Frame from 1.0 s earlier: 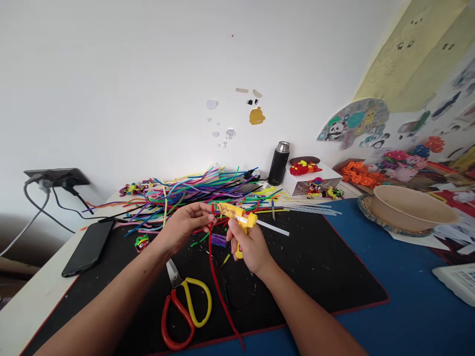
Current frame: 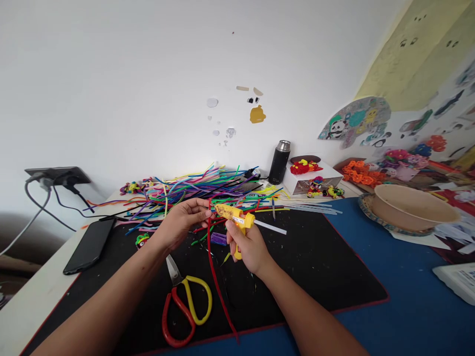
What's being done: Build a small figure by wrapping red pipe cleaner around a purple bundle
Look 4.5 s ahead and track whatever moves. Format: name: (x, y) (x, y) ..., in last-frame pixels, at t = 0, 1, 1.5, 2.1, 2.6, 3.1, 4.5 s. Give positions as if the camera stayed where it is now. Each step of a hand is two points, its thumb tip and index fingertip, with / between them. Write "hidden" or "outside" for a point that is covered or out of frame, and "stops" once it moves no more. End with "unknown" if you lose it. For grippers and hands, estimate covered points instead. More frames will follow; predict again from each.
yellow hot glue gun: (239, 217) (239, 217) (237, 217) (236, 217) (235, 219) (255, 214) (277, 231)
red pipe cleaner: (214, 274) (213, 272) (212, 271) (213, 271) (212, 270) (208, 269) (187, 272)
left hand: (215, 213)/(210, 206) (215, 212)/(210, 206) (214, 212)/(210, 206) (214, 210)/(209, 205) (215, 213)/(210, 204) (207, 208)/(203, 202) (205, 212)/(207, 200)
right hand: (227, 220)/(228, 243) (226, 219)/(230, 243) (225, 221)/(229, 244) (224, 221)/(230, 245) (223, 223)/(228, 245) (246, 213)/(239, 228) (269, 235)/(274, 250)

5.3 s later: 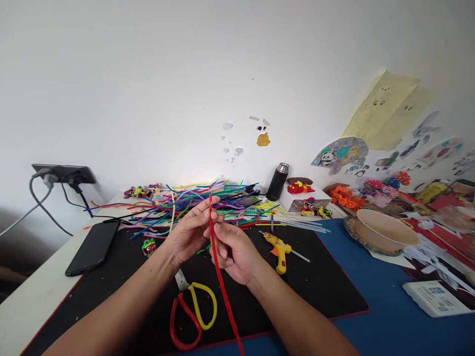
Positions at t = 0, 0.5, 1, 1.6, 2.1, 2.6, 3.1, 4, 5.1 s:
red pipe cleaner: (220, 279) (244, 285) (277, 301) (253, 292) (249, 279) stops
purple and blue pipe cleaner bundle: (223, 248) (223, 248) (224, 248) (223, 223) (218, 219) (219, 226) stops
left hand: (212, 213)/(218, 200) (221, 214)/(225, 207) (225, 253)/(229, 243) (231, 227)/(225, 232) (225, 225)/(219, 224) (225, 215)/(224, 227) (227, 216)/(226, 227) (228, 216)/(226, 229) (228, 217)/(224, 230)
right hand: (216, 224)/(206, 236) (236, 228)/(231, 238) (266, 248)/(263, 260) (236, 242)/(235, 252) stops

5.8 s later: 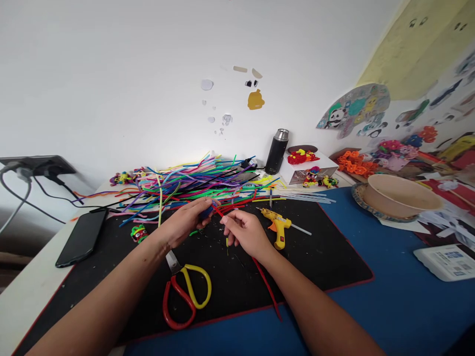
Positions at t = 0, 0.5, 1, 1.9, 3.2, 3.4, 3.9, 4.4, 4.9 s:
purple and blue pipe cleaner bundle: (206, 213) (212, 216) (213, 217) (214, 218) (215, 219) stops
left hand: (215, 199)/(215, 209) (220, 204)/(222, 212) (219, 204)/(219, 216) (221, 205)/(223, 215) (223, 208)/(228, 217) stops
right hand: (222, 218)/(222, 225) (224, 216)/(225, 225) (227, 216)/(227, 225) (225, 217)/(225, 225) (225, 217)/(230, 228) (225, 217)/(230, 228) (225, 217)/(228, 226) (225, 218)/(230, 228) (225, 219)/(233, 228)

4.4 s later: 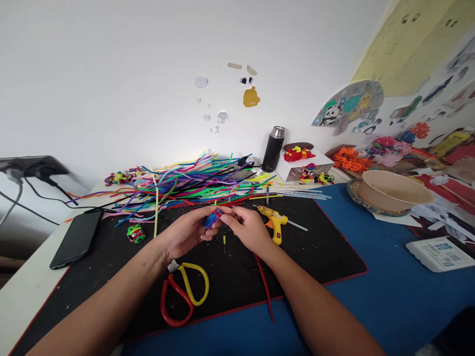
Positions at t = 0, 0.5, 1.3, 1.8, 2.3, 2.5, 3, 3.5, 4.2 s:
red pipe cleaner: (256, 256) (257, 255) (258, 251) (249, 247) (234, 238) (238, 238) (245, 239) stops
purple and blue pipe cleaner bundle: (212, 219) (212, 220) (214, 220) (210, 218) (196, 205) (199, 207) (205, 209) stops
left hand: (219, 208)/(227, 214) (218, 209)/(227, 216) (221, 210)/(226, 218) (218, 207)/(220, 216) (202, 193)/(203, 204) (205, 196)/(206, 208) (211, 199)/(221, 193) (209, 197)/(217, 185) (210, 197)/(220, 187)
right hand: (221, 216)/(227, 226) (221, 216)/(230, 226) (222, 215)/(229, 223) (219, 211)/(215, 209) (202, 197)/(204, 197) (206, 199)/(204, 199) (211, 202)/(211, 203) (211, 202)/(209, 197) (211, 202)/(209, 198)

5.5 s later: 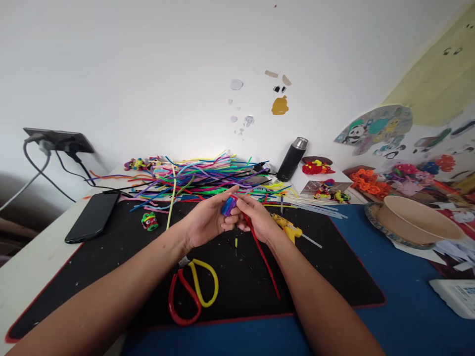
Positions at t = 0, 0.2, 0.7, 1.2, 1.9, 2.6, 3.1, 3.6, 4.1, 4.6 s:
purple and blue pipe cleaner bundle: (229, 206) (229, 205) (227, 206) (226, 207) (226, 206) (234, 197) (230, 197) (229, 197) (228, 197) (222, 195)
left hand: (235, 195)/(242, 189) (237, 196)/(243, 190) (235, 196)/(242, 190) (233, 198)/(237, 205) (231, 193)/(236, 204) (240, 205)/(229, 183) (232, 203)/(230, 189) (232, 203)/(234, 192) (232, 201)/(232, 193) (230, 198)/(227, 189)
right hand: (235, 199)/(229, 198) (236, 199)/(229, 199) (235, 201)/(231, 204) (235, 202)/(231, 205) (234, 201)/(232, 209) (242, 192)/(241, 202) (237, 195)/(235, 198) (237, 194)/(235, 198) (236, 196)/(233, 200) (233, 198)/(231, 205)

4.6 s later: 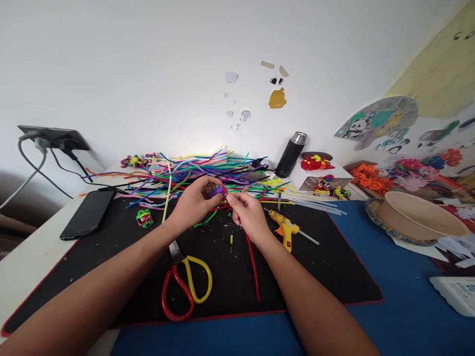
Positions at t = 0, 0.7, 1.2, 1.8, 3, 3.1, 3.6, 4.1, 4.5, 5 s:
red pipe cleaner: (249, 238) (248, 237) (248, 234) (246, 231) (247, 233) (247, 233) (247, 236) (248, 235) (248, 236) (253, 225)
purple and blue pipe cleaner bundle: (217, 192) (219, 192) (219, 197) (219, 200) (226, 199) (227, 198) (220, 193) (218, 193) (217, 194) (214, 189)
left hand: (224, 195)/(222, 186) (226, 193)/(221, 187) (224, 196)/(224, 191) (220, 200)/(222, 194) (233, 194)/(222, 200) (236, 201)/(223, 199) (227, 198)/(217, 193) (224, 197)/(220, 189) (223, 196)/(220, 190) (221, 192)/(215, 186)

